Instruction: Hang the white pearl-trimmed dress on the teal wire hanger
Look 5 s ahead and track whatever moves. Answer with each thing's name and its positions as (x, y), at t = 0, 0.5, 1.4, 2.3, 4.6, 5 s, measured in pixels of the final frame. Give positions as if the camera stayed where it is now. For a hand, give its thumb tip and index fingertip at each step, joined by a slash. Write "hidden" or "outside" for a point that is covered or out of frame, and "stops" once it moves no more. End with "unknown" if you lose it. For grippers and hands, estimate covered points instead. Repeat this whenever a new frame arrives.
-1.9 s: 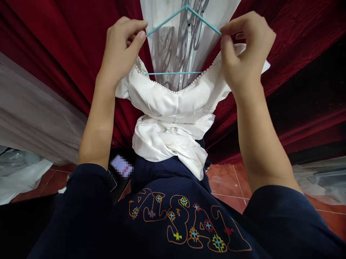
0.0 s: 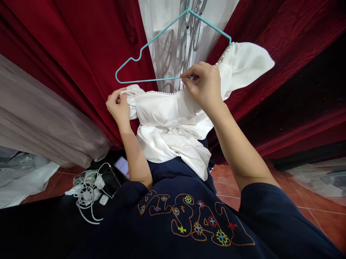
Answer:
white pearl-trimmed dress: (173, 120) (175, 123) (177, 130) (174, 136) (177, 118) (176, 120)
teal wire hanger: (177, 78) (179, 76) (181, 77) (184, 79) (187, 79) (187, 79)
left hand: (123, 86)/(126, 89) (153, 78)/(157, 79) (156, 78)/(157, 83) (148, 94)/(155, 94) (167, 88)/(180, 86) (169, 85)/(181, 83)
right hand: (178, 76)/(180, 79) (188, 74)/(187, 71) (258, 81)/(258, 83) (191, 71)/(195, 77) (264, 34)/(277, 18) (203, 64)/(203, 55)

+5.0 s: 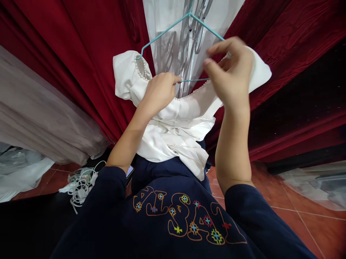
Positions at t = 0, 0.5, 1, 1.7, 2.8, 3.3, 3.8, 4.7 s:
white pearl-trimmed dress: (176, 121) (170, 120) (171, 119) (172, 126) (177, 124) (176, 136) (175, 135) (172, 134)
teal wire hanger: (188, 81) (181, 82) (181, 81) (181, 80) (191, 79) (196, 79) (186, 80) (187, 82)
left hand: (170, 86)/(182, 85) (140, 61)/(136, 53) (123, 44)/(122, 50) (148, 86)/(148, 85) (162, 83)/(167, 84) (166, 84)/(169, 84) (153, 86)/(159, 83) (143, 57)/(144, 48)
right hand: (205, 67)/(205, 59) (184, 95)/(183, 81) (187, 88)/(183, 81) (184, 78)/(183, 83) (270, 63)/(270, 58) (216, 71)/(219, 73) (185, 79)/(189, 82) (182, 80)/(190, 84)

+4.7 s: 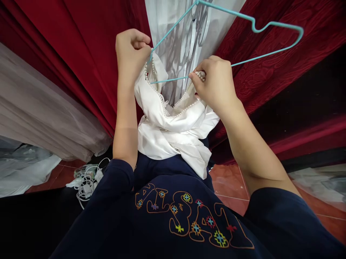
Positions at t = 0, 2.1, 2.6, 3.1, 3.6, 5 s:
white pearl-trimmed dress: (174, 132) (178, 121) (179, 114) (177, 116) (176, 116) (178, 121)
teal wire hanger: (189, 77) (201, 67) (196, 68) (189, 70) (180, 72) (187, 72)
left hand: (144, 52)/(144, 41) (152, 43)/(170, 39) (153, 42)/(169, 40) (151, 47)/(168, 39) (150, 58)/(146, 56) (160, 73)/(165, 76)
right hand: (184, 74)/(192, 79) (279, 77)/(306, 61) (287, 14)/outside unknown

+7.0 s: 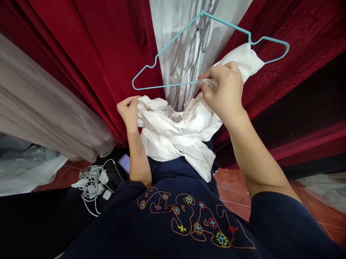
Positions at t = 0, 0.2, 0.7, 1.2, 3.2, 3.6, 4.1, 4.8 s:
white pearl-trimmed dress: (178, 132) (179, 128) (179, 129) (178, 131) (182, 118) (182, 120) (179, 121) (178, 127)
teal wire hanger: (196, 82) (197, 81) (196, 81) (195, 81) (203, 72) (193, 74) (185, 79) (186, 80)
left hand: (135, 100)/(140, 96) (121, 75)/(126, 69) (134, 64)/(139, 57) (170, 40)/(168, 35) (164, 45)/(177, 49) (168, 44)/(180, 43) (156, 63)/(151, 58) (139, 97)/(143, 94)
right hand: (196, 82)/(198, 83) (196, 81)/(198, 84) (197, 82)/(198, 83) (197, 82)/(196, 83) (286, 26)/(310, 19) (216, 51)/(217, 43) (187, 82)/(186, 82) (186, 79)/(187, 84)

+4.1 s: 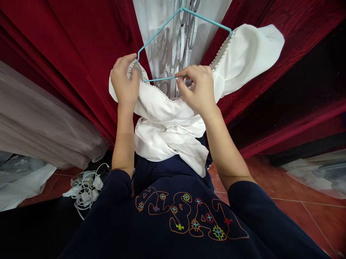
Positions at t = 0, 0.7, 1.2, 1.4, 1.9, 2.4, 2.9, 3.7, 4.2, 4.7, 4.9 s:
white pearl-trimmed dress: (171, 120) (171, 126) (174, 126) (175, 124) (174, 130) (173, 135) (171, 128) (172, 132) (175, 117) (172, 116) (171, 118)
teal wire hanger: (174, 78) (175, 79) (179, 76) (179, 76) (187, 75) (186, 76) (191, 76) (196, 69) (190, 71) (180, 72) (175, 73)
left hand: (143, 62)/(138, 57) (129, 98)/(133, 95) (143, 84)/(151, 83) (142, 83)/(149, 82) (144, 82)/(152, 81) (143, 86)/(149, 83) (108, 81)/(97, 63) (149, 49)/(163, 44) (144, 47)/(159, 43) (141, 54)/(156, 39) (132, 68)/(142, 40)
right hand: (176, 81)/(175, 81) (175, 78)/(176, 82) (200, 62)/(203, 54) (231, 52)/(226, 38) (264, 60)/(260, 65) (193, 75)/(193, 79) (191, 77)/(200, 78) (199, 88)/(204, 69) unknown

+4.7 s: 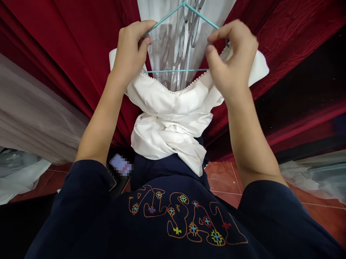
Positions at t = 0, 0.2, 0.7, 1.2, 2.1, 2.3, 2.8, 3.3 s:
white pearl-trimmed dress: (172, 115) (170, 117) (174, 115) (172, 120) (173, 121) (171, 130) (172, 133) (170, 126)
teal wire hanger: (181, 70) (176, 71) (181, 73) (178, 71) (190, 71) (193, 69) (193, 74) (192, 75)
left hand: (142, 49)/(158, 34) (133, 64)/(144, 35) (115, 72)/(121, 76) (141, 70)/(148, 67) (145, 77)/(156, 76) (150, 79)/(160, 77) (137, 100)/(141, 98) (124, 33)/(123, 29)
right hand: (211, 51)/(208, 46) (185, 80)/(181, 75) (186, 77)/(184, 78) (192, 76)/(184, 75) (278, 62)/(269, 61) (220, 55)/(213, 54) (196, 75)/(198, 75) (198, 76)/(197, 76)

